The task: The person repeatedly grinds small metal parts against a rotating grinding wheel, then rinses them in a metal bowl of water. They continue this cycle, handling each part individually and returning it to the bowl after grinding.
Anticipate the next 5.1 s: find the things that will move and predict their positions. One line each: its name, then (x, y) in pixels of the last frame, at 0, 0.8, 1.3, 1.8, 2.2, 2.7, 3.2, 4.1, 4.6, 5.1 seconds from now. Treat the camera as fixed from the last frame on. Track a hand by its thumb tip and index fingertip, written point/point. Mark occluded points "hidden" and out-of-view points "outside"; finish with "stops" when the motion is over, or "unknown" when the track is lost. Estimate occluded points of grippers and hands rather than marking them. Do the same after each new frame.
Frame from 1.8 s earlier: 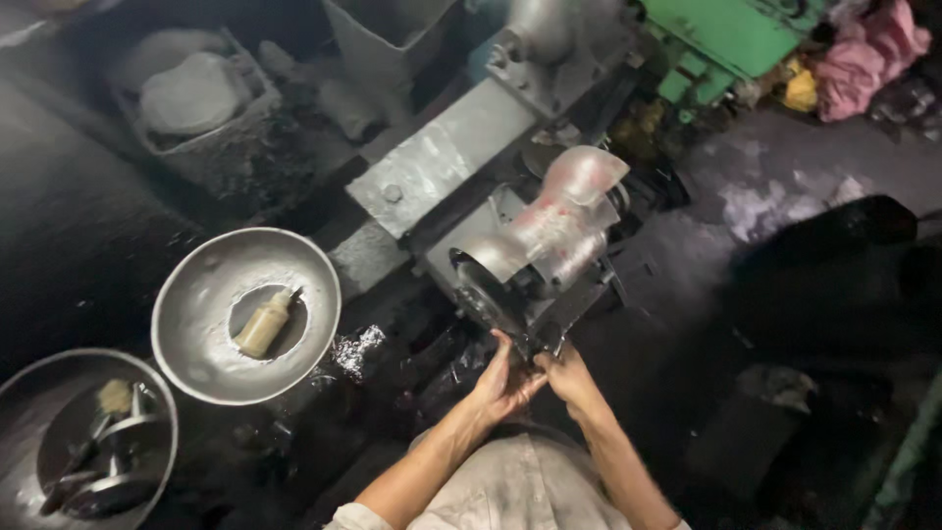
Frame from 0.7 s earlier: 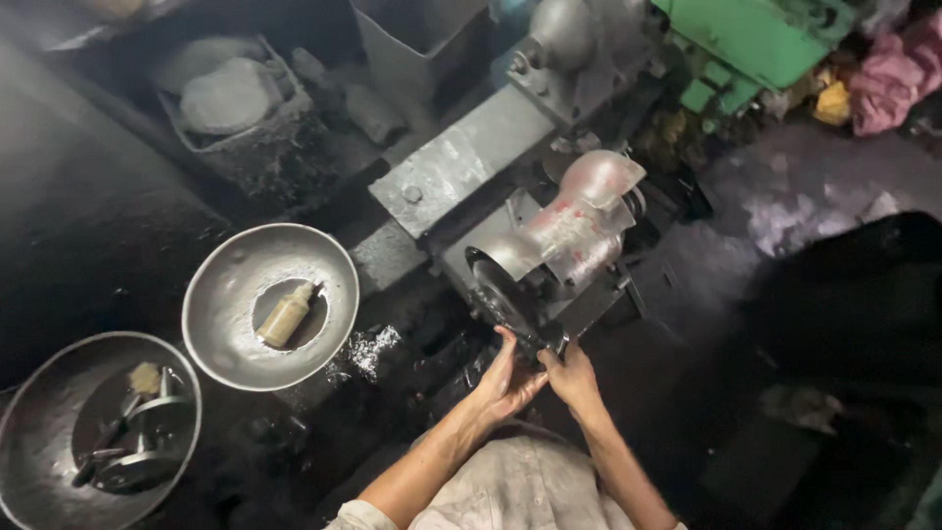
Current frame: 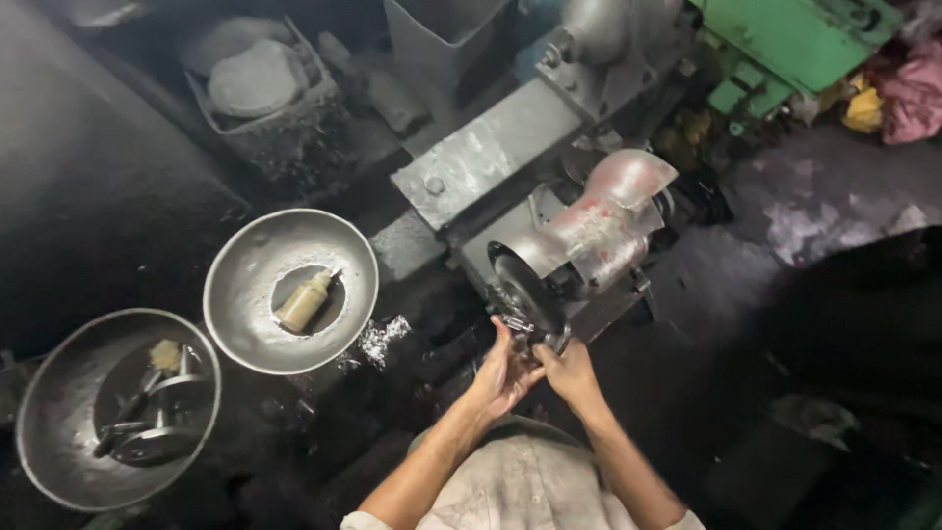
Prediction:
round metal part with shaft and raised rim: (542, 343) (573, 355) (537, 345) (557, 344) (572, 360) (542, 343) (565, 348) (556, 348) (571, 367) (542, 342)
left hand: (493, 323)/(541, 326) (529, 337)/(563, 350) (493, 319)/(538, 328) (516, 322)/(560, 339) (528, 359)/(566, 353) (501, 317)/(543, 322) (534, 336)/(563, 344) (513, 323)/(562, 332) (533, 373)/(571, 352) (504, 320)/(545, 318)
right hand: (538, 350)/(535, 351) (556, 369)/(577, 340) (531, 349)/(537, 327) (551, 358)/(564, 331) (577, 391)/(606, 351) (540, 344)/(534, 345) (556, 360)/(560, 347) (554, 349)/(558, 335) (569, 392)/(590, 349) (541, 349)/(541, 345)

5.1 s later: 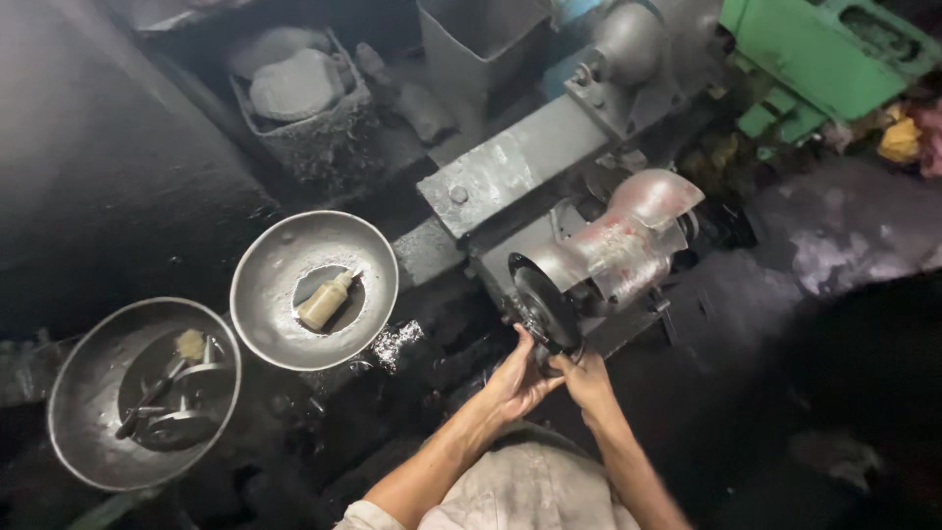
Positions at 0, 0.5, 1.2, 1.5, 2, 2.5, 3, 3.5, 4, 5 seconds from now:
round metal part with shaft and raised rim: (556, 353) (600, 381) (564, 357) (609, 373) (567, 349) (584, 361) (571, 375) (562, 378) (477, 443) (146, 522)
dark-handled brush with pale bristles: (159, 386) (159, 386) (159, 386) (159, 386) (159, 386) (159, 386) (159, 386) (159, 386) (159, 386) (161, 344)
left hand: (520, 328)/(561, 330) (560, 365)/(595, 368) (525, 334)/(564, 343) (564, 352)/(592, 368) (527, 325)/(564, 327) (543, 347)/(575, 351) (564, 359)/(577, 367) (559, 364)/(571, 377) (456, 416)/(471, 403) (111, 521)/(145, 476)
right hand: (555, 361)/(555, 357) (610, 404)/(634, 371) (560, 364)/(563, 350) (594, 386)/(616, 358) (565, 350)/(568, 341) (580, 370)/(592, 350) (559, 368)/(574, 354) (552, 362)/(562, 360) (464, 437)/(456, 429) (192, 333)/(163, 325)

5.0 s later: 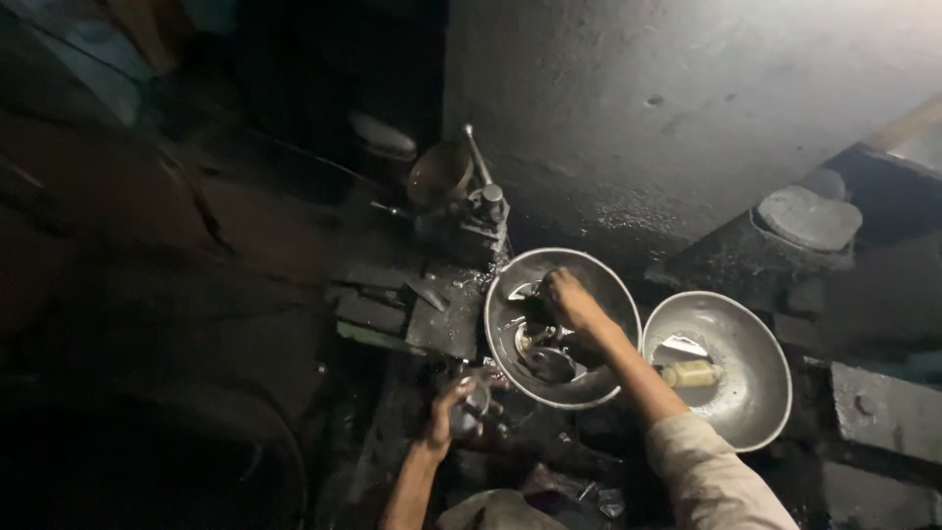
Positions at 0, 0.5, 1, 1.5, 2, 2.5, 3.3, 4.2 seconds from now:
round metal part with shaft and raised rim: (469, 405) (535, 295) (541, 287) (536, 281) (544, 285) (536, 277) (543, 272) (553, 287)
dark-handled brush with pale bristles: (548, 294) (590, 262) (594, 318) (635, 320) (606, 270) (595, 318) (595, 329) (650, 272)
left hand: (464, 382)/(490, 374) (526, 263)/(545, 270) (543, 249)/(568, 270) (519, 248)/(563, 252) (537, 258)/(569, 269) (526, 246)/(556, 245) (513, 235)/(565, 246) (543, 240)/(587, 275)
right hand: (554, 303)/(548, 280) (571, 280)/(581, 257) (574, 325)/(572, 300) (610, 333)/(612, 310) (592, 269)/(602, 259) (565, 316)/(569, 307) (581, 316)/(573, 308) (599, 275)/(607, 270)

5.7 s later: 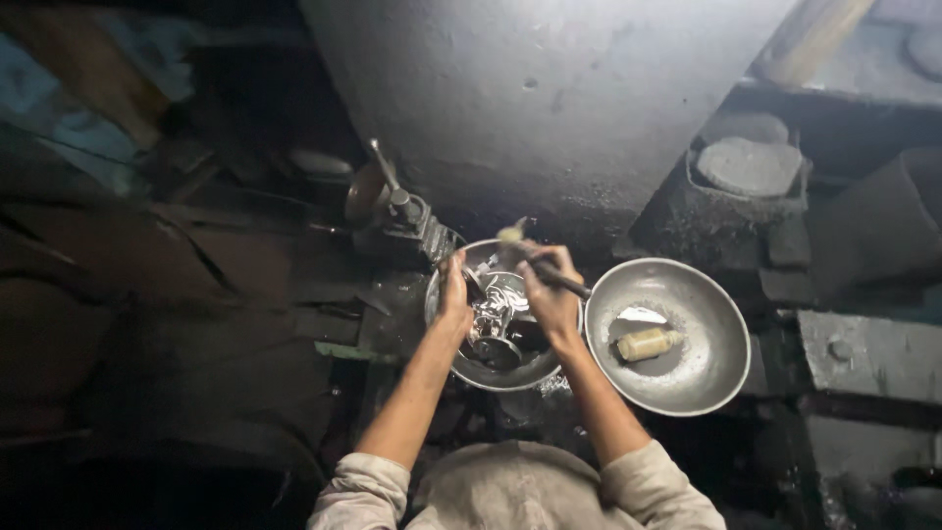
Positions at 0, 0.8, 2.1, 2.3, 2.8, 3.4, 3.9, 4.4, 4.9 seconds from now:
round metal part with shaft and raised rim: (469, 281) (481, 298) stops
flat metal disc with shaft and hub: (495, 350) hidden (473, 244) (477, 235) (471, 233) (466, 272) (501, 316) outside outside
dark-handled brush with pale bristles: (545, 268) (518, 301) (493, 309) stops
left hand: (456, 252)/(469, 249) (485, 273)/(479, 265) (479, 243)/(491, 225) (484, 232)/(492, 218) (470, 246)/(470, 226) (459, 275)/(461, 250) (499, 314)/(500, 296) (693, 496)/outside outside
right hand: (514, 267)/(525, 257) (506, 311)/(512, 290) (573, 294)/(559, 286) (624, 314)/(615, 311) (611, 403)/(608, 396) (577, 430)/(575, 424) (564, 476)/(571, 464) outside outside

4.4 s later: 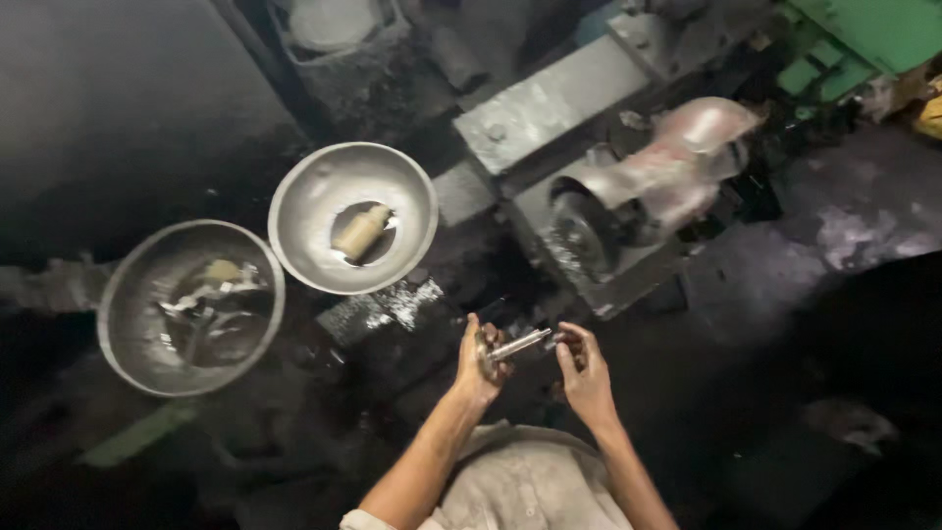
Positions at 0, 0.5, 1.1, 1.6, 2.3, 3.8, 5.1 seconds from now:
flat metal disc with shaft and hub: (497, 353) (601, 335) (598, 303) (609, 294) (608, 298) (606, 320) (562, 292)
left hand: (470, 316)/(487, 342) (580, 335)/(587, 338) (584, 299)/(593, 302) (588, 294)/(601, 294) (590, 297)/(600, 295) (580, 341)/(589, 331) (555, 309)/(563, 285)
right hand: (557, 347)/(559, 326) (617, 324)/(587, 327) (586, 302)/(601, 287) (597, 299)/(613, 285) (595, 296)/(610, 284) (609, 317)/(601, 312) (563, 305)/(556, 298)

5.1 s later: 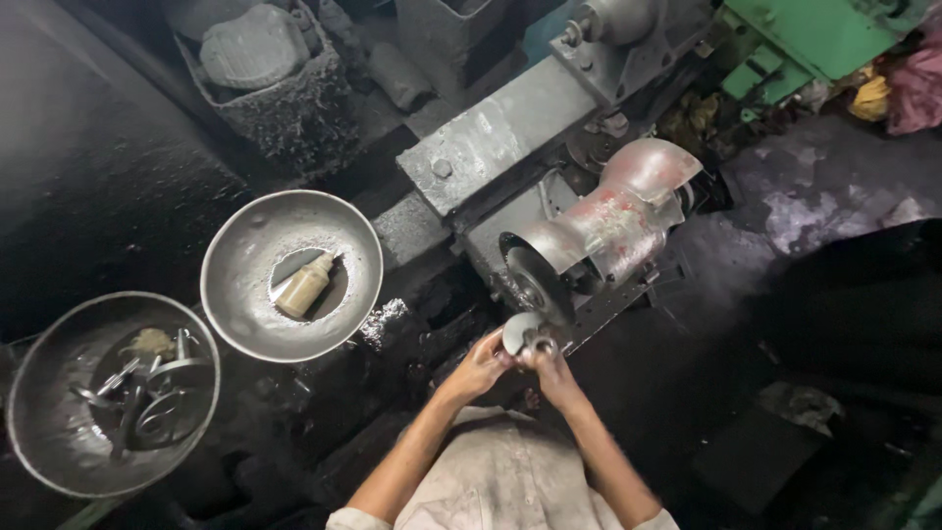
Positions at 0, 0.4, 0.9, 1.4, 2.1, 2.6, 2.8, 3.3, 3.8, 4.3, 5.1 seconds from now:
flat metal disc with shaft and hub: (527, 337) (543, 360) (557, 335) (559, 342) (573, 372) (558, 336) (558, 338) (578, 364) (555, 338) (561, 352) (573, 345)
left hand: (521, 359)/(528, 332) (528, 385)/(531, 345) (531, 337)/(542, 333) (535, 334)/(544, 330) (541, 373)/(551, 368) (537, 337)/(548, 347) (538, 341)/(549, 351) (549, 377)/(559, 354) (534, 331)/(548, 333) (542, 363)/(552, 345) (538, 349)/(551, 350)
right hand: (529, 350)/(522, 340) (546, 370)/(536, 356) (555, 352)/(558, 327) (553, 350)/(560, 321) (577, 384)/(574, 352) (591, 329)/(539, 334) (594, 332)/(540, 335) (619, 365)/(583, 339) (588, 327)/(541, 322) (566, 367)/(562, 348) (559, 367)/(573, 328)

